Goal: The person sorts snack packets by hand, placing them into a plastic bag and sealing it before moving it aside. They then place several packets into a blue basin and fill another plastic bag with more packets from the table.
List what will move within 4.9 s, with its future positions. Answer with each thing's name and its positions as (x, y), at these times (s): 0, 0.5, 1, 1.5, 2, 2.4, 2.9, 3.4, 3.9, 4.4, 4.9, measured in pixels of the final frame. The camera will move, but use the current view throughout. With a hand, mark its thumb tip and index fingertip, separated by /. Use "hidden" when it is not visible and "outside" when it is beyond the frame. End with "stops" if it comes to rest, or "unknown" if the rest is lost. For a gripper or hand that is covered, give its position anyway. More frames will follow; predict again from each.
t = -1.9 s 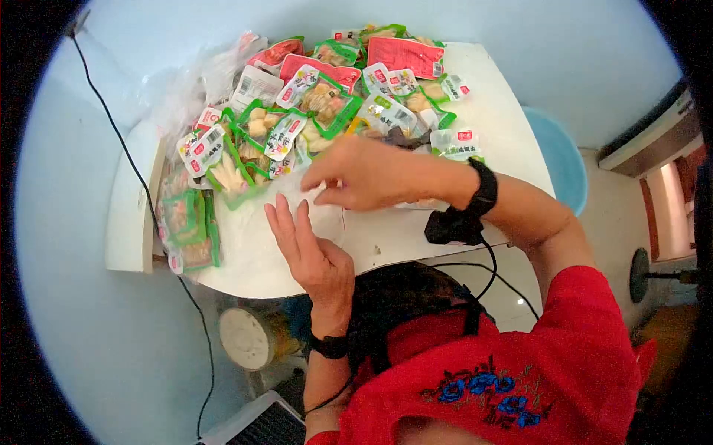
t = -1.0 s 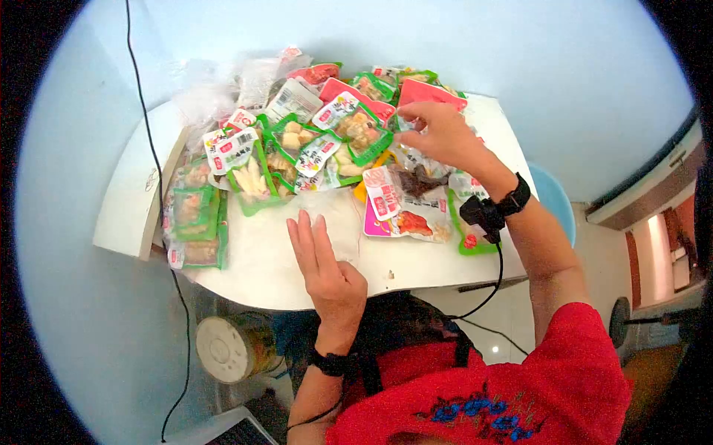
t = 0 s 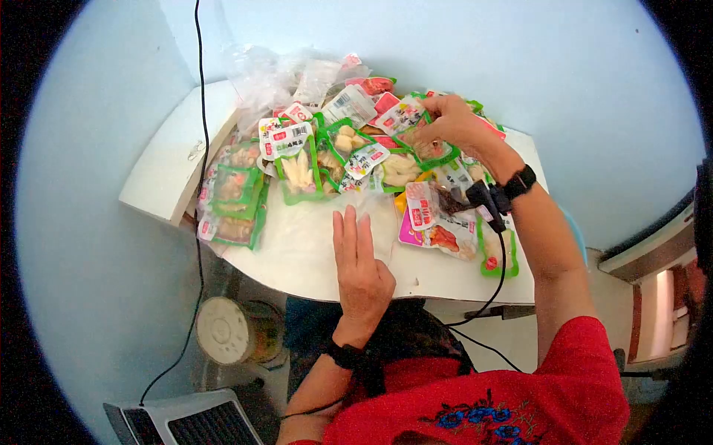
clear zip bag: (321, 226) (321, 230) (319, 234) (317, 233) (315, 218) (313, 225) (315, 219) (342, 215) (349, 218) (330, 223) (319, 222)
green snack packet with tan chunks: (414, 131) (431, 197) (433, 195) (416, 233) (346, 217) (327, 236) (316, 231) stops
green snack packet with pale pieces: (496, 245) (496, 245) (496, 245) (496, 245) (496, 245) (496, 245) (496, 245) (496, 245) (500, 240) (500, 240) (407, 248)
left hand: (365, 261)/(363, 215) (363, 262)/(364, 214) (365, 262)/(362, 213) (375, 256)/(369, 211) (391, 257)/(387, 219) (384, 266)/(379, 223) (385, 269)/(386, 225) (391, 263)/(388, 226) (375, 259)/(391, 227) (373, 266)/(388, 228) (383, 268)/(385, 225)
right hand: (416, 139)/(415, 130) (472, 192)/(455, 185) (452, 194)/(455, 189) (437, 230)/(428, 216) (380, 225)/(369, 212) (367, 218)/(357, 221) (364, 222)/(355, 225) (384, 250)/(381, 245) (499, 217)/(493, 195) (518, 224)/(512, 213) (424, 255)/(415, 224)

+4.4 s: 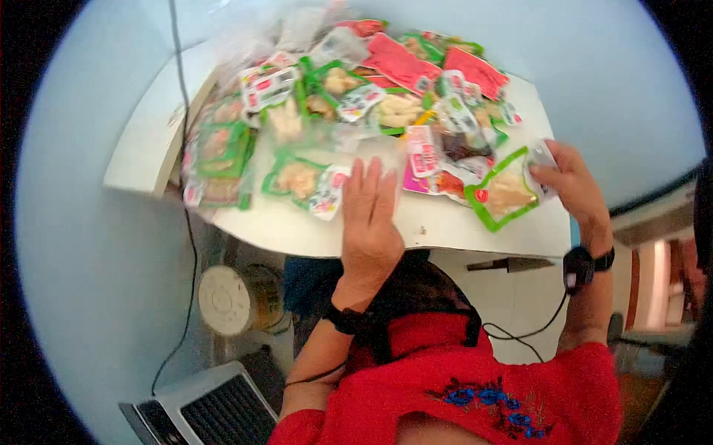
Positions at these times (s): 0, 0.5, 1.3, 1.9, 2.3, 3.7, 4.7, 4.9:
clear zip bag: (323, 169) (311, 168) (305, 171) (328, 169) (331, 167) (322, 171) (317, 162) (314, 164)
green snack packet with pale pieces: (513, 186) (414, 191) (305, 183) stops
clear packet of dark meat: (451, 147) (451, 147) (451, 147) (451, 147) (452, 146) (456, 191) (336, 142) (340, 140)
left hand: (374, 215)/(390, 171) (386, 217)/(386, 167) (373, 225)/(371, 176) (373, 221)/(376, 177) (371, 217)/(374, 173) (377, 215)/(392, 163) (389, 210)/(386, 169) (386, 214)/(384, 173)
right hand: (531, 169)/(523, 158) (431, 200)/(419, 166) (352, 189)/(350, 191) (419, 179)/(416, 155) (492, 170)/(499, 138) (508, 200)/(496, 183) (378, 173)/(368, 162) (388, 170)/(380, 160)

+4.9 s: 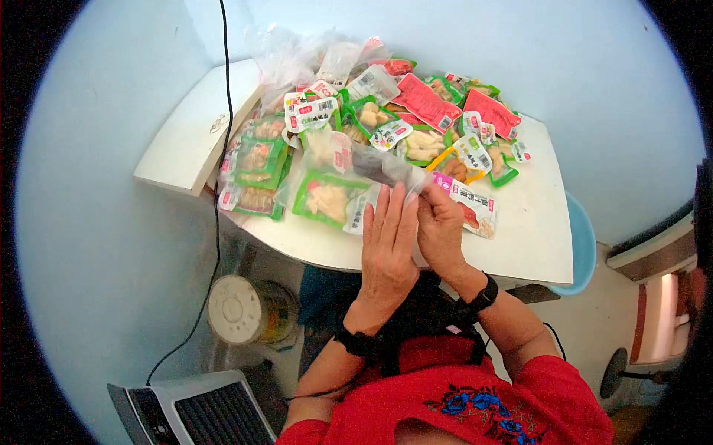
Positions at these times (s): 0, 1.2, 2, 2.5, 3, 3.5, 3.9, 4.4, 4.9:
clear zip bag: (351, 184) (361, 189) (363, 192) (356, 190) (349, 188) (360, 191) (361, 192) (349, 188) (344, 188)
clear packet of dark meat: (373, 166) (350, 169) stops
magenta and white snack packet: (466, 205) (466, 205) (478, 207) (462, 231) (420, 216) (487, 213) (487, 235) (437, 231) (351, 185)
left hand: (408, 233)/(410, 196) (412, 237)/(424, 201) (393, 248)/(414, 200) (394, 244)/(413, 197) (391, 244)/(407, 195) (392, 246)/(411, 194) (393, 247)/(413, 197) (403, 239)/(412, 199) (399, 241)/(413, 203)
right hand: (413, 195)/(406, 186) (384, 211)/(388, 210) (485, 217)/(500, 209) (482, 225)/(474, 216) (451, 215)/(436, 205) (518, 213)/(511, 201) (504, 237)/(504, 219) (452, 220)/(442, 211) (400, 198)/(387, 187)

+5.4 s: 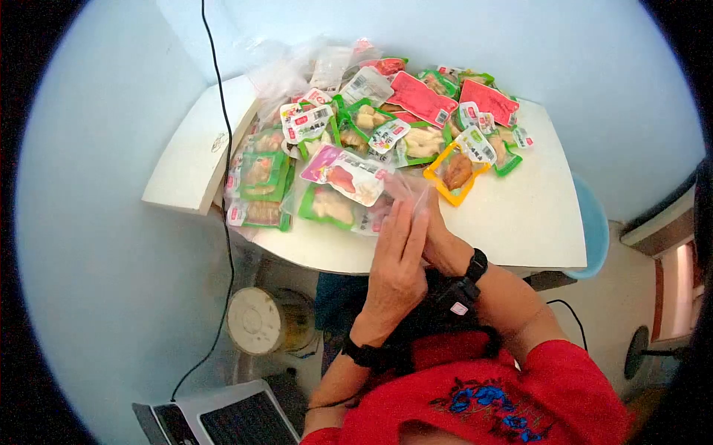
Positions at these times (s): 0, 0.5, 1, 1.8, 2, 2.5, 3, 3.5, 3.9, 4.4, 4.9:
clear zip bag: (354, 191) (370, 200) (364, 201) (403, 223) (457, 242) (480, 233) (483, 224) (506, 242) (505, 252) (490, 250) (514, 259)
green snack packet with tan chunks: hidden hidden hidden (384, 272) (446, 295) (458, 279) (453, 266) (461, 283) (465, 293) (460, 285) (475, 293)
clear packet of dark meat: hidden hidden hidden (422, 208) (486, 232) (495, 231) (498, 223) (501, 229) (505, 237) (497, 239) (508, 242)
magenta and white snack packet: (346, 175) (365, 183) (365, 183) (422, 183) (469, 202) hidden hidden hidden hidden hidden hidden
left hand: (413, 249)/(421, 210) (409, 266)/(406, 230) (401, 254)/(408, 236) (294, 142)/(340, 146) (333, 150)/(378, 157) (391, 152)/(423, 159) (506, 206)/(478, 145) (517, 192)/(499, 180) (519, 199)/(506, 189) (441, 195)/(422, 185) (535, 215)/(511, 185)
right hand: (389, 174)/(378, 186) (434, 199)/(425, 189) (446, 204)/(438, 176) (495, 145)/(489, 134) (549, 145)/(542, 135) (564, 156)/(560, 147) (561, 154)/(554, 146) (560, 180)/(558, 156) (542, 196)/(544, 187) stops

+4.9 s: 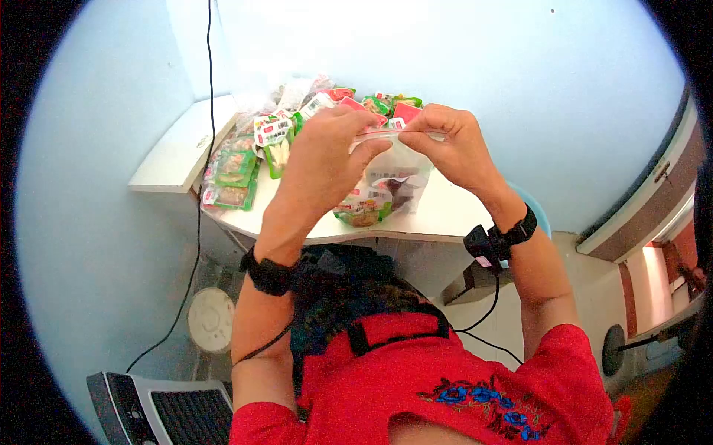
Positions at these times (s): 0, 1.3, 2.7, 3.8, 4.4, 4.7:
clear zip bag: (388, 180) (368, 205) (380, 174) (541, 181) (519, 222) (512, 234)
green snack packet with tan chunks: (363, 205) (349, 216) (366, 182) (529, 181) (512, 224) hidden
clear packet of dark meat: (401, 191) hidden (404, 171) (560, 182) (531, 218) (510, 226)
left hand: (384, 141)/(370, 129) (366, 176)/(364, 173) (361, 177)/(367, 172) (426, 213)/(427, 191) (428, 217)/(432, 199) (426, 217)/(432, 199)
right hand: (403, 139)/(407, 136) (395, 213)/(392, 187) (420, 183)/(404, 168) (537, 196)/(541, 189) (522, 225)/(523, 222) (519, 238)/(519, 232)

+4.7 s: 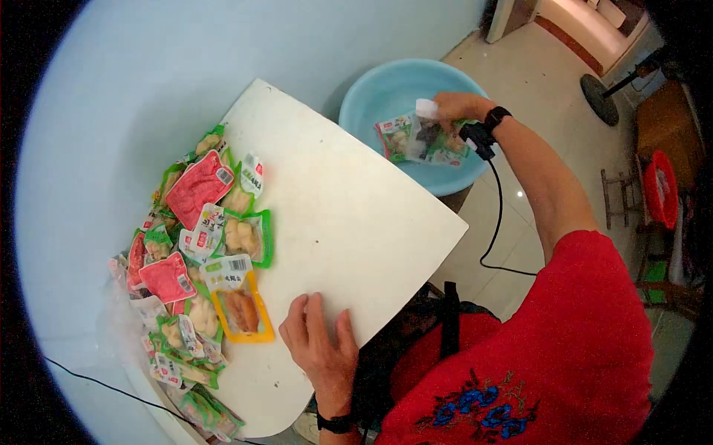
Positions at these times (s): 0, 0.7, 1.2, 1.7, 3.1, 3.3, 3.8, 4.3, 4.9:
clear zip bag: (438, 136) (412, 148) hidden hidden hidden hidden hidden hidden hidden
clear packet of dark meat: (426, 129) (395, 140) hidden hidden hidden hidden hidden hidden hidden
clear bag filled with green and yellow packets: (208, 412) (208, 412) (208, 412) (208, 412) (203, 413) (204, 420) (205, 425) (208, 434) (187, 433)
left hand: (337, 317)/(317, 297) (339, 316)/(316, 296) (341, 320)/(308, 304) (315, 342)/(295, 337) (220, 427)/(208, 433) (219, 434)/(213, 438) (218, 439)/(217, 438) outside outside/(198, 442)
right hand: (451, 132)/(443, 124) (411, 138)/(398, 120) (415, 146)/(405, 129) (395, 55)/(396, 43) (185, 407)/(191, 401) (194, 420)/(194, 413) (190, 431)/(191, 425) outside/(195, 433) outside/(178, 432)

